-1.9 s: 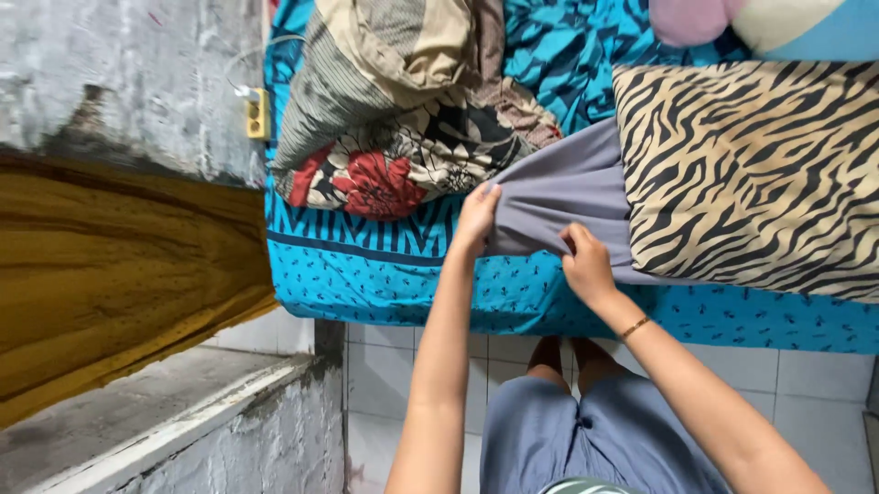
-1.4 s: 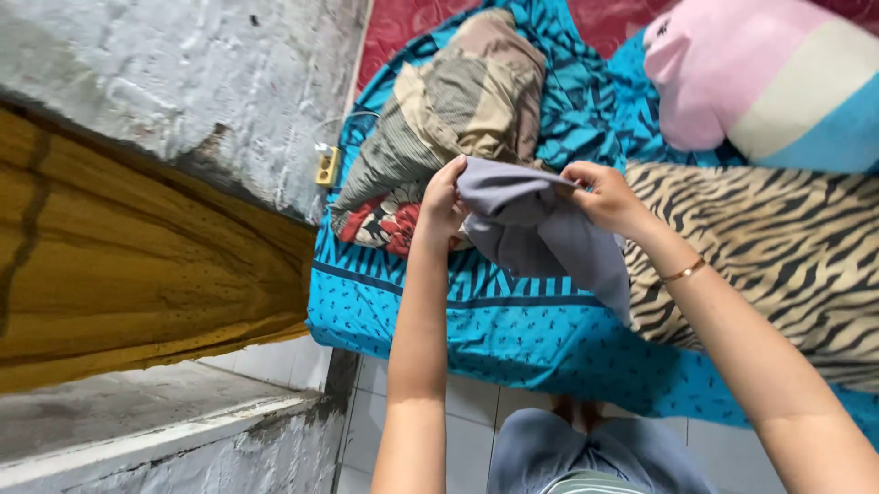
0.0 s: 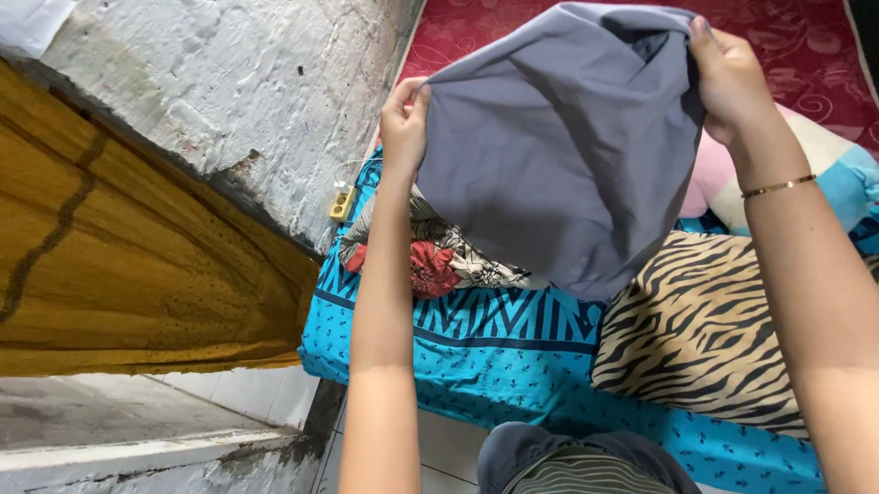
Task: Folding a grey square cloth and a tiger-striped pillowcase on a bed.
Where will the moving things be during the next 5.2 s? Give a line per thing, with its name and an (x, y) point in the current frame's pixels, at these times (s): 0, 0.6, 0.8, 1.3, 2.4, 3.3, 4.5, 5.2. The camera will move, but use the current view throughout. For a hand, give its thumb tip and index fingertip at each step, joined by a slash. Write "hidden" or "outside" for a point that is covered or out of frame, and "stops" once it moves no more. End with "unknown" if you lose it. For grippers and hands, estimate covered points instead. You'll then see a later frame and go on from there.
grey cloth: (563, 148) (589, 156) (580, 169) (557, 186) (561, 201) (569, 237) (598, 248) (535, 229)
left hand: (427, 85)/(435, 86) (552, 117)/(515, 34) (537, 88)/(532, 74) (515, 72)/(521, 70) (544, 99)/(538, 87) (554, 149)/(551, 113) (540, 157)/(543, 148) (493, 149)/(490, 144)
right hand: (700, 18)/(662, 35) (642, 24)/(627, 57) (618, 39)/(596, 66) (623, 65)/(606, 80) (567, 96)/(571, 111) (560, 131)/(553, 144) (575, 163)/(593, 174) (588, 174)/(586, 186)

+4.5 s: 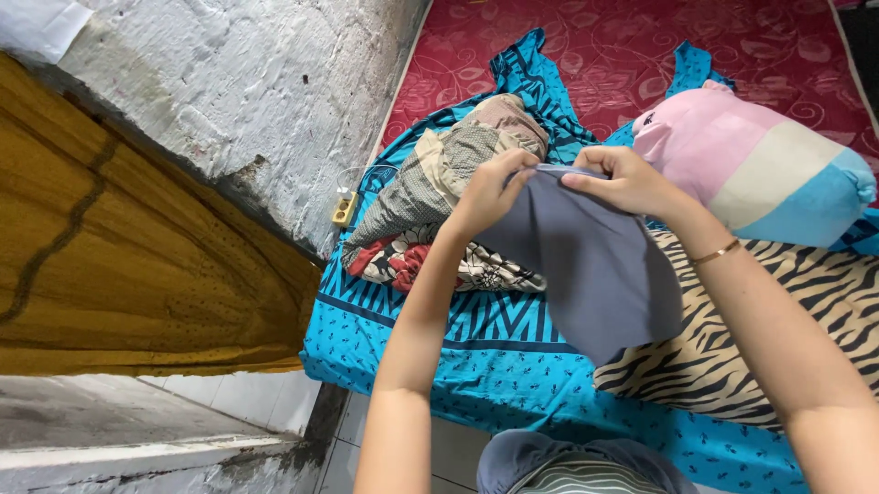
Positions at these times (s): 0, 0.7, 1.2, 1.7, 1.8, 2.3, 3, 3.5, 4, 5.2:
grey cloth: (591, 261) (530, 243) (590, 261) (535, 273) (527, 270) (555, 267) (561, 271) (545, 285) (583, 297) (556, 268)
left hand: (532, 173)/(535, 165) (486, 166)/(483, 161) (531, 181)/(531, 186) (563, 195)/(558, 193) (560, 194)/(555, 194) (522, 179)/(514, 179) (547, 203)/(543, 203) (532, 192)/(535, 186) (540, 180)/(521, 199) (500, 175)/(493, 180)
right hand: (567, 179)/(584, 189) (580, 189)/(580, 200) (560, 188)/(579, 202) (569, 207)/(577, 206) (563, 202)/(570, 206) (565, 205)/(563, 218) (573, 194)/(566, 218) (556, 225)/(546, 236) (562, 227)/(559, 246) (585, 192)/(576, 215)

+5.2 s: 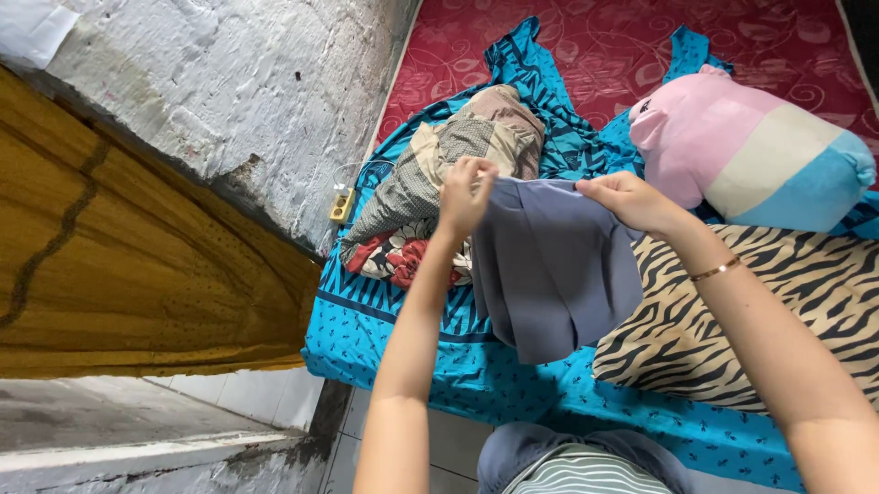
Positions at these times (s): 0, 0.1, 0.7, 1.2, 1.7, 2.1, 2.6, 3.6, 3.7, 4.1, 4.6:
grey cloth: (554, 261) (556, 272) (573, 270) (569, 283) (565, 288) (572, 279) (586, 258) (534, 304) (526, 288) (534, 300) (539, 299)
left hand: (496, 168)/(489, 173) (509, 181)/(501, 176) (569, 236)/(562, 228) (529, 204)/(538, 200) (538, 243)/(539, 217) (505, 259)/(507, 244) (471, 277)/(483, 274) (450, 306)/(432, 302) (457, 298)/(440, 278) (502, 339)/(502, 334) (499, 335)/(502, 322)
right hand: (582, 184)/(574, 207) (575, 182)/(563, 200) (575, 185)/(567, 195) (590, 196)/(593, 183) (588, 197)/(593, 210) (625, 175)/(621, 190) (697, 162)/(683, 174) (600, 287)/(619, 277) (591, 288)/(611, 267) (527, 323)/(526, 316) (544, 327)/(548, 313)

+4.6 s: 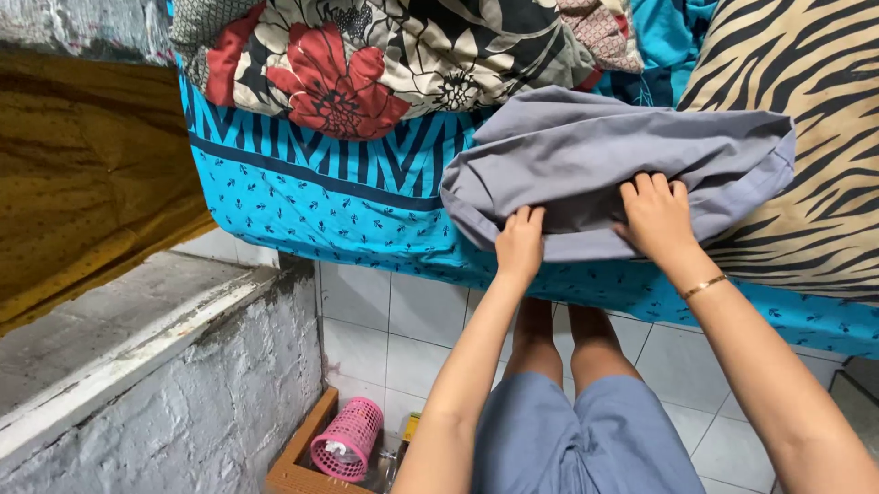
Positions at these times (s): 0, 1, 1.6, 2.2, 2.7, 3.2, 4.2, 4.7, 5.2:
grey cloth: (611, 169) (614, 170) (613, 167) (572, 178) (557, 181) (547, 171) (561, 165) (548, 156) (550, 144)
left hand: (539, 231)/(543, 211) (566, 160)/(569, 151) (556, 172)/(554, 153) (611, 228)/(585, 190) (553, 183)/(548, 181) (513, 152)/(517, 150) (451, 145)/(460, 148) (493, 164)/(504, 157) (550, 211)/(563, 192)
right hand: (616, 221)/(626, 196) (634, 215)/(644, 209) (644, 178)/(648, 170) (645, 172)/(629, 172) (626, 202)/(665, 188) (573, 234)/(629, 181) (603, 254)/(597, 239) (590, 208)/(600, 193) (604, 180)/(591, 191)

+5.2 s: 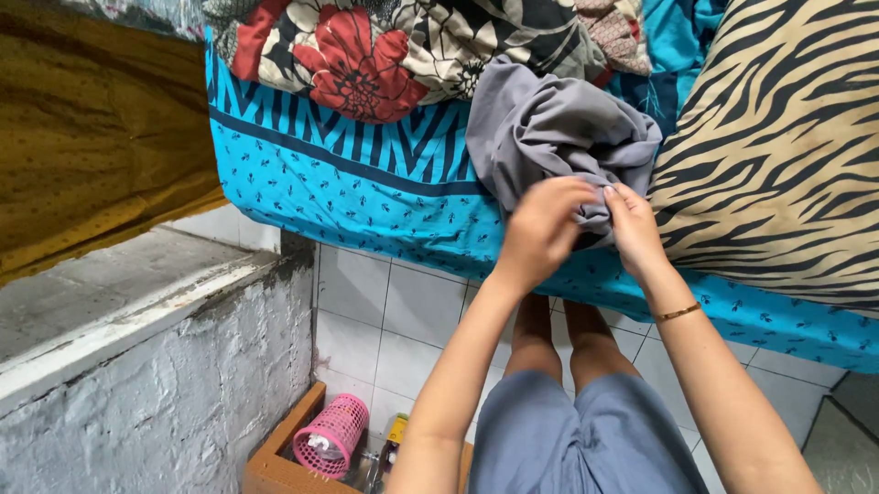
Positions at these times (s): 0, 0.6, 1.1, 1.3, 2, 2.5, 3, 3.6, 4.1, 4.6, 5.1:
grey cloth: (559, 148) (563, 154) (557, 153) (554, 156) (566, 162) (620, 264) (721, 318) (782, 284) (745, 296) (759, 184) (774, 206)
left hand: (555, 209)/(569, 190) (541, 202)/(546, 191) (545, 242)/(548, 233) (546, 253)/(553, 242) (552, 235)/(545, 206) (585, 271)/(584, 239) (708, 324)/(701, 284) (745, 258)/(729, 235) (692, 193)/(676, 188) (663, 56)/(658, 63) (668, 58)/(671, 92)
right hand: (607, 190)/(594, 199) (628, 197)/(619, 205) (565, 197)/(560, 189) (553, 214)/(560, 200) (593, 213)/(591, 207) (677, 242)/(671, 239) outside outside outside (875, 228)/outside outside

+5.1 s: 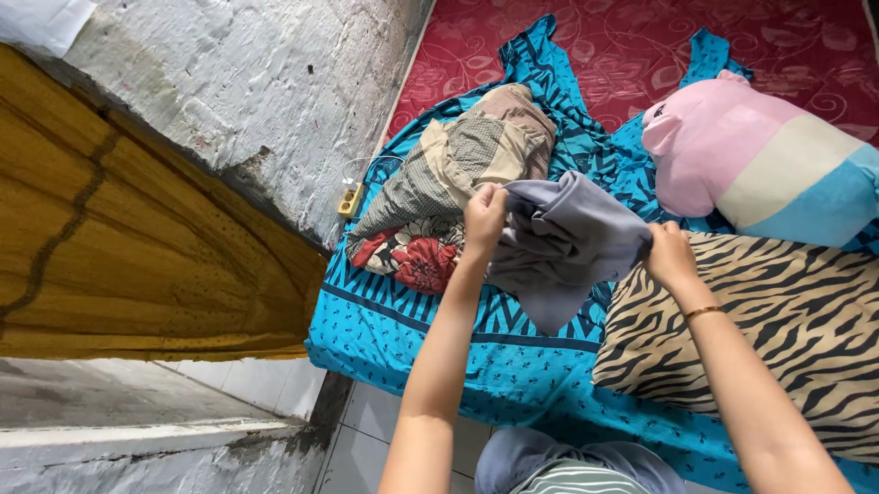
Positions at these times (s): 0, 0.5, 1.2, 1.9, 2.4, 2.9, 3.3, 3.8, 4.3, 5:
grey cloth: (563, 247) (530, 262) (564, 243) (560, 248) (556, 245) (541, 254) (532, 248) (580, 304) (558, 307) (524, 281)
left hand: (503, 188)/(508, 197) (534, 198)/(534, 206) (580, 289)/(570, 272) (538, 223)/(531, 223) (509, 210)/(513, 206) (486, 210)/(499, 212) (484, 206)/(500, 207) (546, 259)/(539, 218) (537, 249)/(541, 242) (494, 223)/(499, 207)
right hand: (644, 243)/(639, 229) (549, 230)/(556, 225) (584, 173)/(592, 173) (593, 224)/(615, 206) (619, 244)/(622, 239) (626, 253)/(627, 240) (558, 275)/(560, 267) (549, 244)/(551, 240) (579, 257)/(576, 240) (573, 224)/(570, 230)

